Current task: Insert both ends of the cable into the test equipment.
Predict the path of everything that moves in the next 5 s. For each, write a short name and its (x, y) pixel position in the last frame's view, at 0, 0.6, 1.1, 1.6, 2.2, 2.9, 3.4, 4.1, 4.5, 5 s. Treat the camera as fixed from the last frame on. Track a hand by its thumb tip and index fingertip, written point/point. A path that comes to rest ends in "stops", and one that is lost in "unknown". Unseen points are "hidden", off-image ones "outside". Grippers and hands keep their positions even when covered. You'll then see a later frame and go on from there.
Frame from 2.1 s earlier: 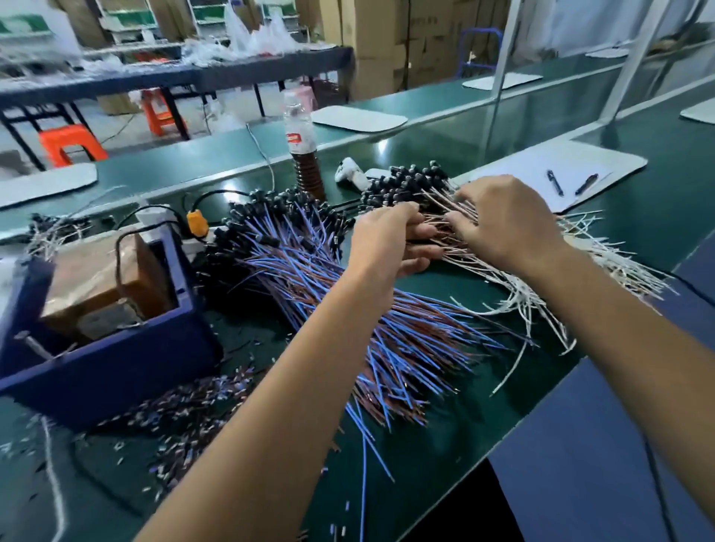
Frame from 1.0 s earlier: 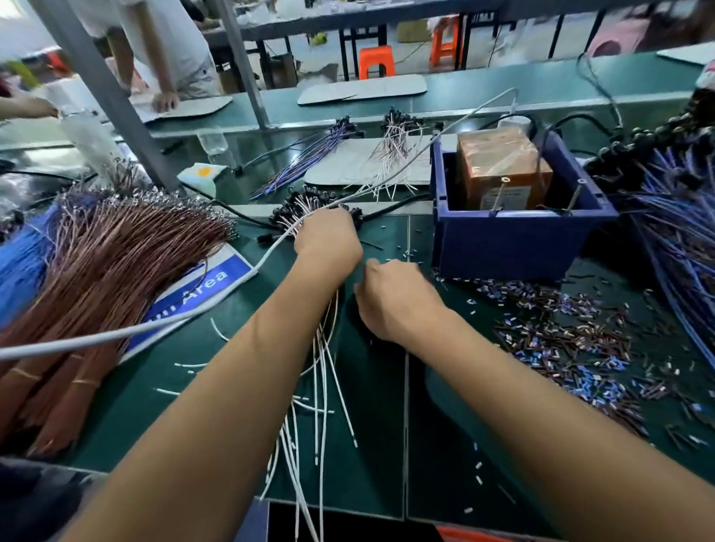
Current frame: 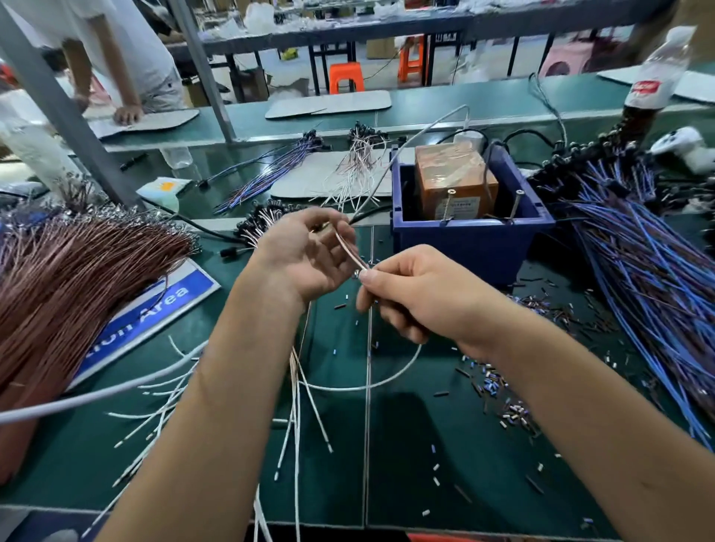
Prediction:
white and brown lamp cable: (357, 260) (464, 198) (513, 243) (502, 255) (500, 287) (482, 362) (492, 301) (462, 289) stops
left hand: (343, 218)/(342, 216) (421, 172)/(415, 175) (499, 244)/(493, 250) (457, 267)/(464, 282) (462, 257)/(489, 261) (495, 275)/(492, 287) (464, 255)/(490, 239) (426, 235)/(430, 248) stops
right hand: (362, 271)/(363, 312) (486, 186)/(486, 186) (519, 250)/(521, 253) (550, 261)/(541, 261) (670, 204)/(663, 241) (523, 291)/(549, 348) (547, 243)/(519, 263) (517, 242)/(501, 282) (525, 240)/(511, 280) (520, 241)/(512, 281)

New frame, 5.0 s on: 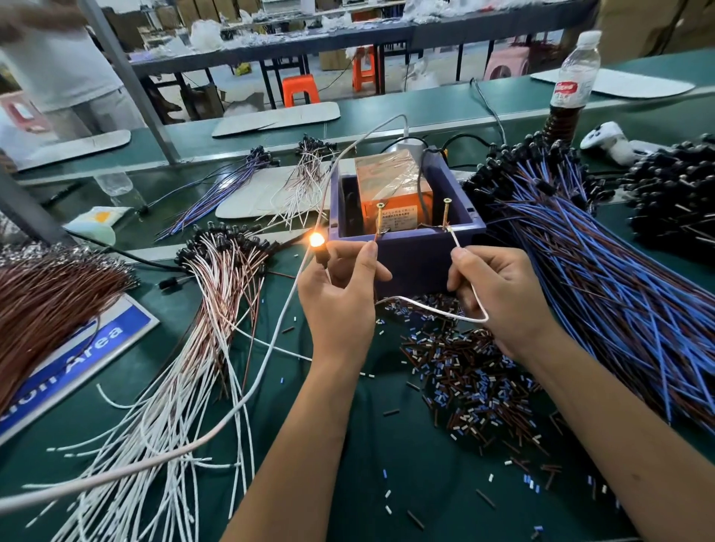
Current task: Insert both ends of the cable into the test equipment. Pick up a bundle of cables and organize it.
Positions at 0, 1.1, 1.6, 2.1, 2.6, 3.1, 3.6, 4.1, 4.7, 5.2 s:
white and brown lamp cable: (402, 300) outside outside hidden hidden hidden hidden hidden hidden hidden
white and brown lamp cable: hidden hidden hidden hidden hidden hidden hidden hidden (269, 197) (270, 141)
left hand: (364, 245)/(370, 258) outside outside outside outside (446, 321)/(481, 336) (252, 279)/(260, 274) (260, 266)/(264, 254) (274, 205)/(261, 210) (176, 28)/(191, 71)
right hand: (456, 247)/(452, 288) outside outside outside outside (481, 288)/(480, 293) (253, 341)/(275, 325) (237, 337)/(282, 333) (245, 344)/(284, 346) (266, 235)/(229, 254)

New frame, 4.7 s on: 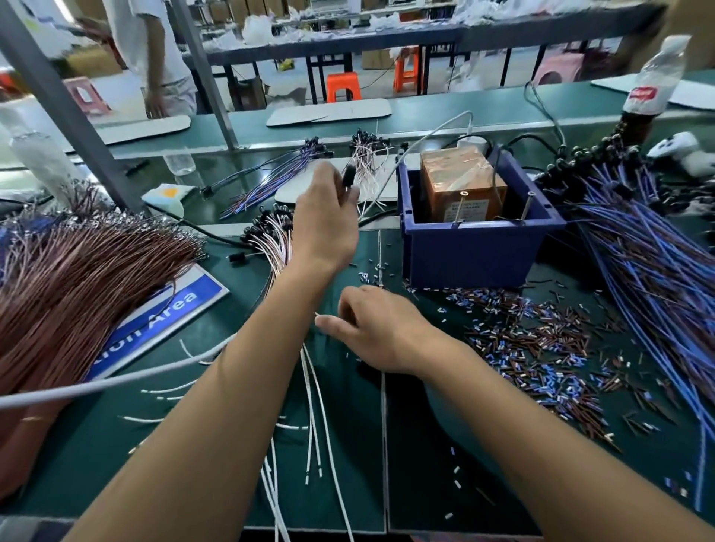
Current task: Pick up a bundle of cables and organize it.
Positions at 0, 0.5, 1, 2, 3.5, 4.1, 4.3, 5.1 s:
white and brown lamp cable: (347, 181) (384, 122) (423, 141) (517, 248) (508, 351) (498, 365) (496, 361) (506, 367)
left hand: (351, 188)/(339, 193) (318, 13)/(336, 52) (301, 54)/(334, 67) (481, 266)/(476, 250) (490, 255)/(507, 279) (481, 239)/(500, 265) (497, 249)/(495, 267) (476, 266)/(507, 259)
right hand: (316, 317)/(349, 324) (374, 209)/(327, 227) (450, 174)/(424, 134) (533, 233)/(515, 240) (629, 206)/(607, 217) (531, 258)/(551, 308) (533, 260)/(553, 306) (581, 222)/(566, 253)

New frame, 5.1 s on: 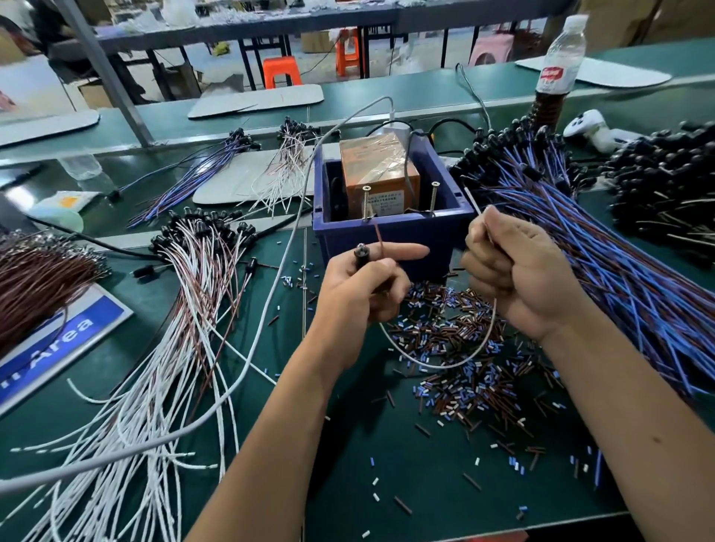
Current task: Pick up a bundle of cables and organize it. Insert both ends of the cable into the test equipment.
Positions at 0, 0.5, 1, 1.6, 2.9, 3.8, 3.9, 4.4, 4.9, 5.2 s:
white and brown lamp cable: (425, 364) (404, 323) (402, 327) (402, 323) outside hidden hidden hidden hidden hidden
bundle of white and brown cables: (181, 335) (181, 335) (181, 335) (181, 335) (181, 335) (181, 335) (181, 335) (181, 335) (144, 369) (155, 358)
left hand: (390, 263)/(419, 253) (348, 230)/(352, 255) (348, 233)/(354, 259) (340, 231)/(347, 255) outside outside outside (495, 234)/(505, 239) (250, 259)/(249, 257) (249, 267)/(245, 255)
right hand: (486, 210)/(473, 242) (481, 215)/(470, 229) (470, 215)/(459, 229) (474, 214)/(462, 230) outside outside outside (495, 262)/(504, 275) (273, 317)/(268, 326) (287, 315)/(279, 330)

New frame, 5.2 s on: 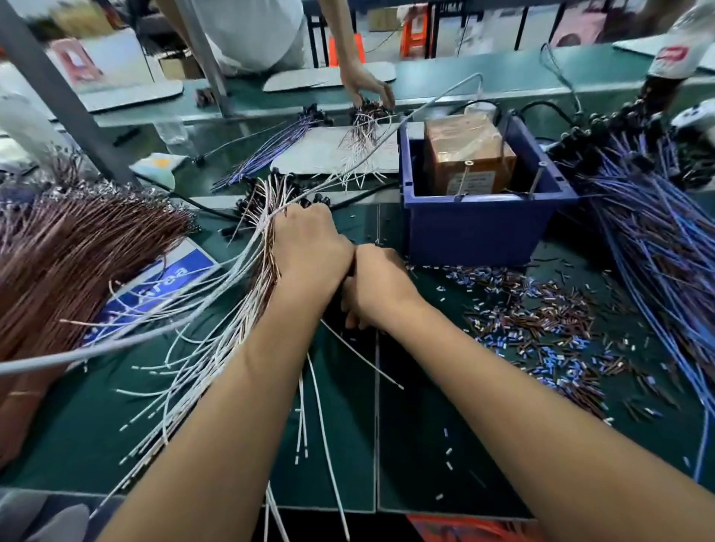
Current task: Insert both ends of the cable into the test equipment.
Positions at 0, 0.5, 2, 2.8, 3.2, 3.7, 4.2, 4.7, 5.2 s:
white and brown lamp cable: hidden hidden (333, 296) (431, 302) (559, 98) (527, 197) (490, 287) (473, 280) (463, 339)
bundle of white and brown cables: (246, 307) (247, 296) (298, 287) stops
left hand: (329, 235)/(323, 224) (283, 224)/(273, 207) (358, 271)/(352, 280) (427, 190)/(417, 227) unknown
right hand: (362, 286)/(352, 299) (343, 268)/(344, 282) (363, 252)/(340, 268) (403, 234)/(402, 243) (537, 139)/(508, 116) (593, 173)/(571, 187) (568, 265)/(538, 261) (569, 239)/(570, 259) (530, 252)/(492, 279)

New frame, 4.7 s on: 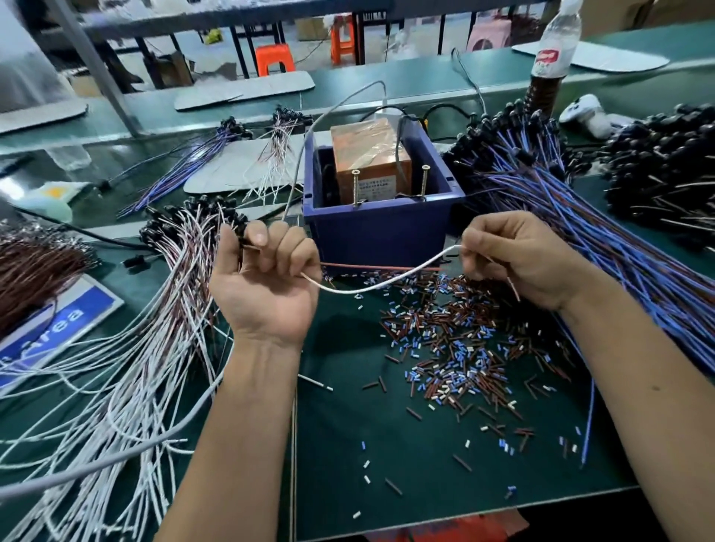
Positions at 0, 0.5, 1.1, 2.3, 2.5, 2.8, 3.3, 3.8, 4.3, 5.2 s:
white and brown lamp cable: (378, 286) (372, 347) (377, 344) (394, 336) (398, 357) (408, 317) (410, 353) (404, 357) (399, 337) (391, 332)
left hand: (244, 220)/(263, 247) (258, 217)/(268, 261) (337, 231)/(325, 261) (377, 249)/(383, 277) (387, 247)/(398, 269) (394, 245)/(414, 259) (386, 236)/(406, 252) (401, 242)/(415, 262) (370, 237)/(387, 222) (341, 223)/(348, 243)
right hand: (460, 236)/(466, 254) (424, 253)/(399, 282) (432, 238)/(424, 261) (460, 227)/(455, 254) (468, 256)/(455, 262) (516, 225)/(493, 214) (440, 269)/(454, 306) (436, 293)/(464, 326) (461, 213)/(448, 250) (440, 227)/(428, 263)

